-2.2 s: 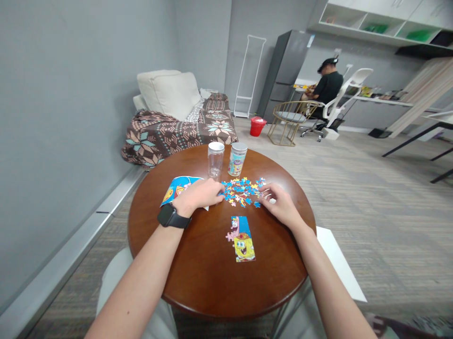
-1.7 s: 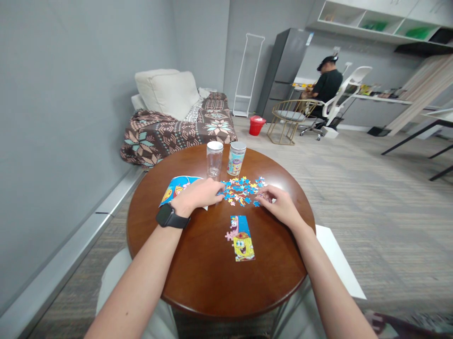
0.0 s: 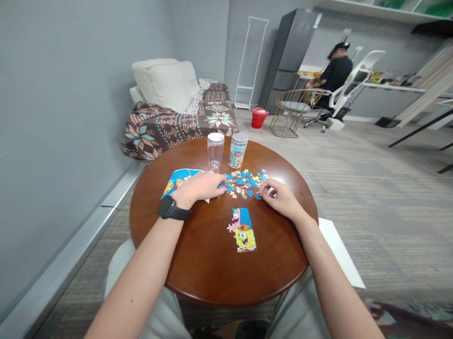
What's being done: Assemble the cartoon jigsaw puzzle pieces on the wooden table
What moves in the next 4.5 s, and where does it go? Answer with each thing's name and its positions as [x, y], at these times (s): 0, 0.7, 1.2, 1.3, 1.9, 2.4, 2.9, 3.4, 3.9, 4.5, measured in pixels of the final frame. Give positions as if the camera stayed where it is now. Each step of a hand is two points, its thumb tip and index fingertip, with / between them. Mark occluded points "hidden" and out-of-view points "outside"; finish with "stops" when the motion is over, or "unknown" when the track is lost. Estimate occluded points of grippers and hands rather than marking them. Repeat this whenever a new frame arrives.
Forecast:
pink jigsaw piece: [234, 195] [234, 195] [234, 195] [234, 195] [234, 195] [234, 195] [234, 195] [234, 196] [234, 215] [242, 200]
left hand: [225, 189]/[222, 189] [225, 189]/[223, 189] [224, 189]/[222, 189] [224, 189]/[222, 189] [225, 190]/[223, 190] [225, 189]/[222, 189] [232, 188]/[232, 190] [241, 189]/[240, 195] [234, 215]/[234, 217] [240, 198]/[246, 198]
right hand: [261, 193]/[261, 194] [263, 192]/[256, 190] [262, 192]/[258, 185] [264, 193]/[257, 185] [258, 194]/[261, 188] [259, 194]/[260, 190] [258, 196]/[256, 191] [249, 204]/[246, 203] [254, 199]/[248, 202] [254, 200]/[248, 204]

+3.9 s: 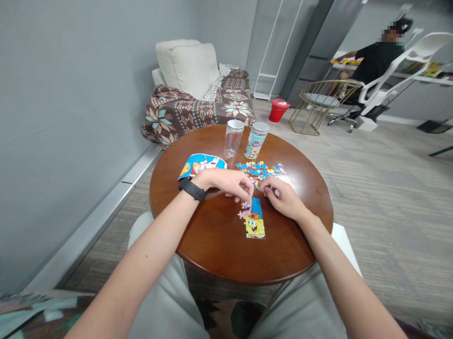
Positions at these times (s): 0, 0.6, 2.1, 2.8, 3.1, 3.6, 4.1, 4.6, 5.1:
pink jigsaw piece: [247, 202] [256, 189] [244, 190] stops
left hand: [247, 202]/[246, 204] [254, 187]/[260, 187] [243, 187]/[242, 190] [245, 193]/[242, 198] [244, 193]/[245, 194] [249, 188]/[246, 191] [251, 142]/[239, 154] [247, 155]/[238, 158] [247, 155]/[238, 159]
right hand: [268, 190]/[261, 192] [267, 191]/[260, 194] [287, 170]/[278, 162] [281, 169]/[273, 164] [279, 169]/[272, 165] [279, 168]/[271, 166] [275, 169]/[268, 165] [262, 171]/[260, 164] [260, 173]/[256, 168]

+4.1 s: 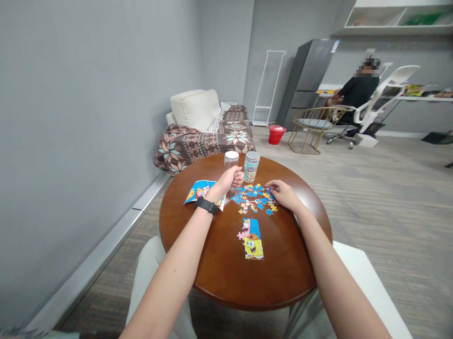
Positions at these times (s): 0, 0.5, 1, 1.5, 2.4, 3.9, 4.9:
left hand: [245, 168]/[235, 179] [244, 179]/[236, 183] [244, 179]/[236, 183] [244, 180]/[237, 184] [244, 184]/[237, 189] [246, 189]/[241, 195] [248, 193]/[243, 197]
right hand: [273, 190]/[265, 187] [259, 193]/[257, 186] [258, 194]/[254, 190] [258, 193]/[257, 193] [263, 193]/[258, 192] [252, 198]/[250, 191] [251, 197]/[254, 197]

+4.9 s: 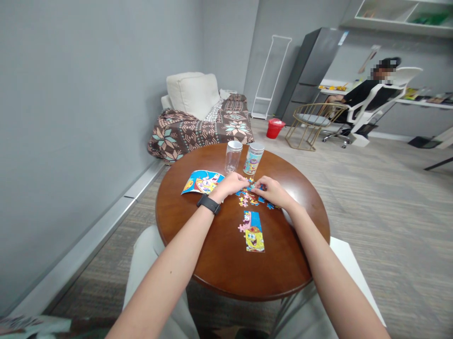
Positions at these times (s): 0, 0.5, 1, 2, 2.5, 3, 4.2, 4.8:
left hand: [249, 185]/[245, 189] [250, 183]/[247, 186] [252, 181]/[249, 182] [250, 175]/[249, 179] [253, 181]/[251, 182] [255, 182]/[252, 183] [252, 186]/[250, 181] [254, 185]/[249, 179]
right hand: [252, 190]/[255, 191] [253, 186]/[255, 188] [257, 186]/[254, 182] [258, 185]/[256, 185] [258, 186]/[258, 186] [261, 186]/[254, 187] [270, 191]/[258, 189] [258, 189]/[257, 186]

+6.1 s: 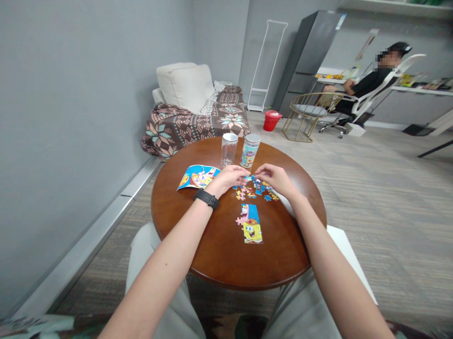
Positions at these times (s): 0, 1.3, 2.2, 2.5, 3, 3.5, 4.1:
left hand: [252, 175]/[248, 174] [249, 177]/[245, 172] [243, 179]/[244, 173] [241, 178]/[244, 172] [253, 177]/[244, 171] [249, 173]/[250, 173] [249, 173]/[249, 173]

